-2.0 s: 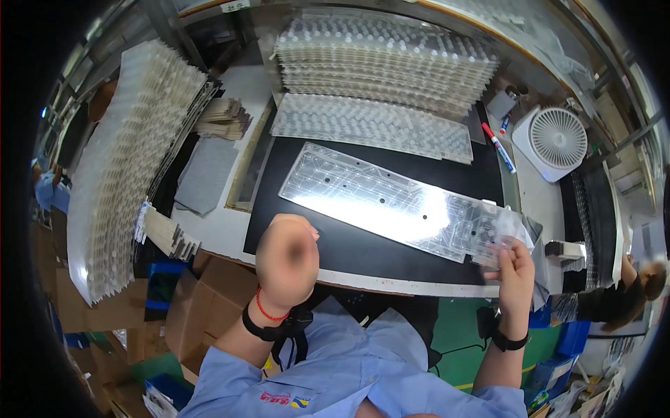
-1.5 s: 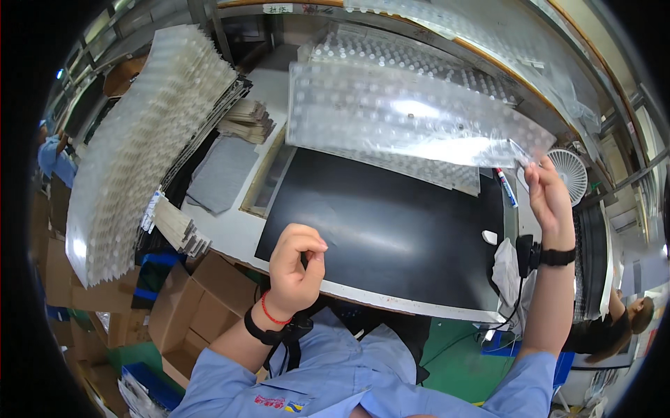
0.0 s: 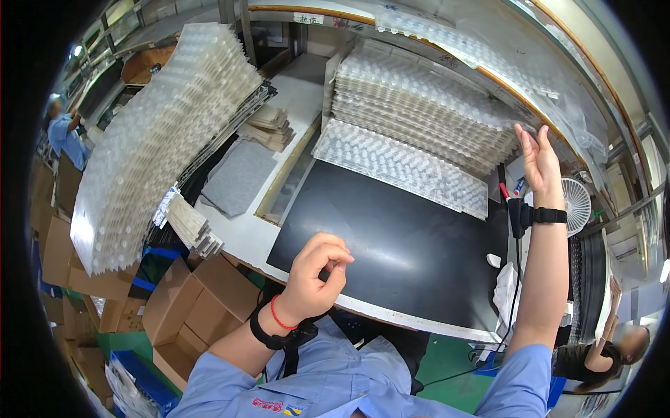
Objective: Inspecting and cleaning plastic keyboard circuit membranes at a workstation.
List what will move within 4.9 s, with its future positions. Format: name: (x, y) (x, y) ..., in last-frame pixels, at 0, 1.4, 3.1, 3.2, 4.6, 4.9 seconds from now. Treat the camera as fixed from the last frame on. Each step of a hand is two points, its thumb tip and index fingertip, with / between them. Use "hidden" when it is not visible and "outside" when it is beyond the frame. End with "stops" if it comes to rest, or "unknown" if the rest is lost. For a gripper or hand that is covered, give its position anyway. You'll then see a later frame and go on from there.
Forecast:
clear keyboard circuit membrane: (403, 167) (403, 167) (404, 271) stops
small white eraser: (493, 260) (493, 260) (493, 260) (493, 260) (494, 261) (438, 291)
right hand: (535, 130)/(526, 127) (466, 120)/(452, 131) (458, 312)/(459, 299) (456, 315)/(457, 304) (491, 267)/(496, 254) (444, 301)/(442, 288)

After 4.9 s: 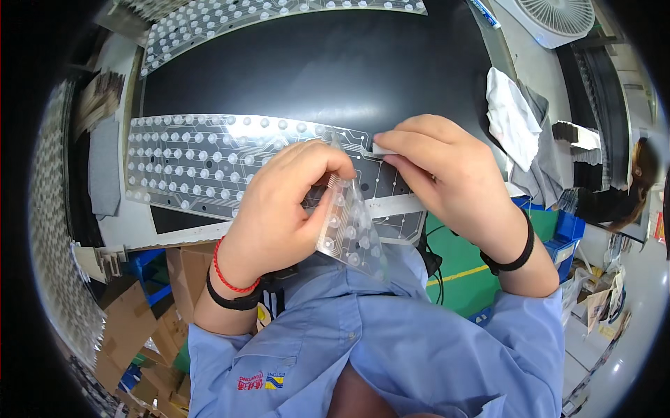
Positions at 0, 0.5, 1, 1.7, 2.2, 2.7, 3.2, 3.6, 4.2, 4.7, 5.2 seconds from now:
small white eraser: (383, 148) (375, 155) hidden hidden hidden hidden hidden (459, 153) (432, 44) stops
white wiping cloth: (513, 117) (513, 117) (513, 117) (513, 117) (513, 117) (513, 117) (513, 117) (513, 117) (494, 102) (516, 260) (510, 207)
right hand: (400, 162)/(388, 142) (415, 171)/(394, 151) (448, 161)/(428, 148) (453, 162)/(428, 154) (426, 170)/(402, 157) (441, 183)/(414, 171) (472, 186)/(450, 175) (476, 145)/(456, 128) (507, 119)/(496, 97) (527, 243)/(512, 235) (530, 198)/(519, 195)

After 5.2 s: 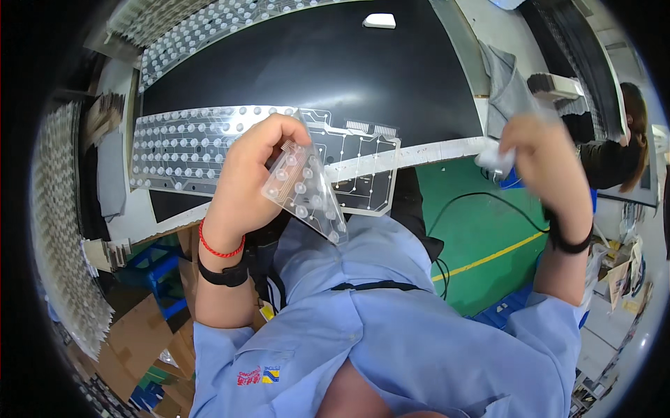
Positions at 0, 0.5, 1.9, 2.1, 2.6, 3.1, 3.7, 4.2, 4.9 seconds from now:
clear keyboard circuit membrane: (239, 149) (244, 149) (272, 119) (232, 168) (256, 133) outside hidden hidden hidden
clear keyboard circuit membrane: (241, 15) (241, 15) (241, 15) (241, 15) (241, 15) (241, 15) (241, 15) (247, 11) (239, 84)
white wiping cloth: (494, 160) (461, 68) (466, 73) stops
left hand: (303, 157)/(303, 144) (294, 161)/(292, 143) (116, 177)/(117, 156) (104, 187)/(128, 154) (153, 171)/(157, 155) (87, 80)/(95, 68) (108, 33)/(109, 29) (207, 47)/(209, 23) (174, 135)/(177, 110)
right hand: (515, 148)/(502, 147) (474, 100)/(471, 79) (416, 86)/(408, 83) (426, 132)/(421, 124) (446, 137)/(448, 103) outside unknown

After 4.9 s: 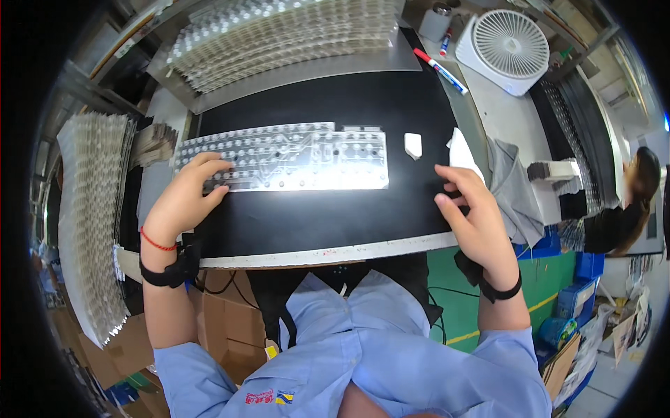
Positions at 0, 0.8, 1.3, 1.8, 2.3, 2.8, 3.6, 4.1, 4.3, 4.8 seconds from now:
clear keyboard circuit membrane: (283, 159) (298, 189) (306, 189) (306, 189) (306, 189) (311, 190) stops
small white eraser: (412, 145) (439, 153) (521, 294) (522, 289) (492, 249) (446, 219) (433, 200) (441, 208) (438, 225) (442, 214)
left hand: (223, 190)/(228, 169) (353, 250)/(359, 220) (469, 300)/(503, 270) (485, 304)/(515, 278) (401, 292)/(414, 268) (376, 257)/(381, 215) (382, 268)/(383, 248) (366, 251)/(368, 237) (358, 244)/(358, 239) (340, 240)/(339, 233)
right hand: (440, 201)/(440, 171) (435, 150)/(435, 148) (531, 285)/(519, 291) (530, 284)/(521, 287) (496, 249)/(492, 247) (447, 225)/(449, 218) (438, 196)/(434, 196) (448, 206)/(442, 205) (447, 221)/(438, 217) (455, 214)/(441, 207)

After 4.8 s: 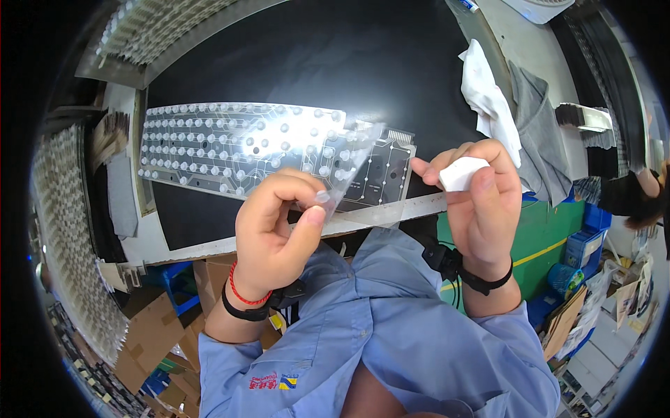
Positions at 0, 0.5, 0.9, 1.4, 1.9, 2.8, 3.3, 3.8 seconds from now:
clear keyboard circuit membrane: (272, 153) (262, 157) (259, 172) (268, 177) (262, 170) (244, 172) (248, 177) (256, 182)
small white eraser: (463, 173) (448, 183) (458, 197) (382, 273) (430, 279) (395, 166) (371, 177) (380, 183)
left hand: (320, 212)/(316, 202) (292, 155)/(311, 110) (296, 165)/(311, 150) (302, 168)/(310, 160) (297, 172)/(315, 160) (316, 195)/(319, 177) (317, 195)/(317, 175) (312, 191)/(319, 176)
right hand: (480, 173)/(459, 160) (476, 193)/(450, 171) (467, 218)/(458, 188) (373, 288)/(379, 264) (408, 298)/(414, 264) (396, 179)/(391, 159) (384, 187)/(368, 168) (402, 200)/(385, 180)

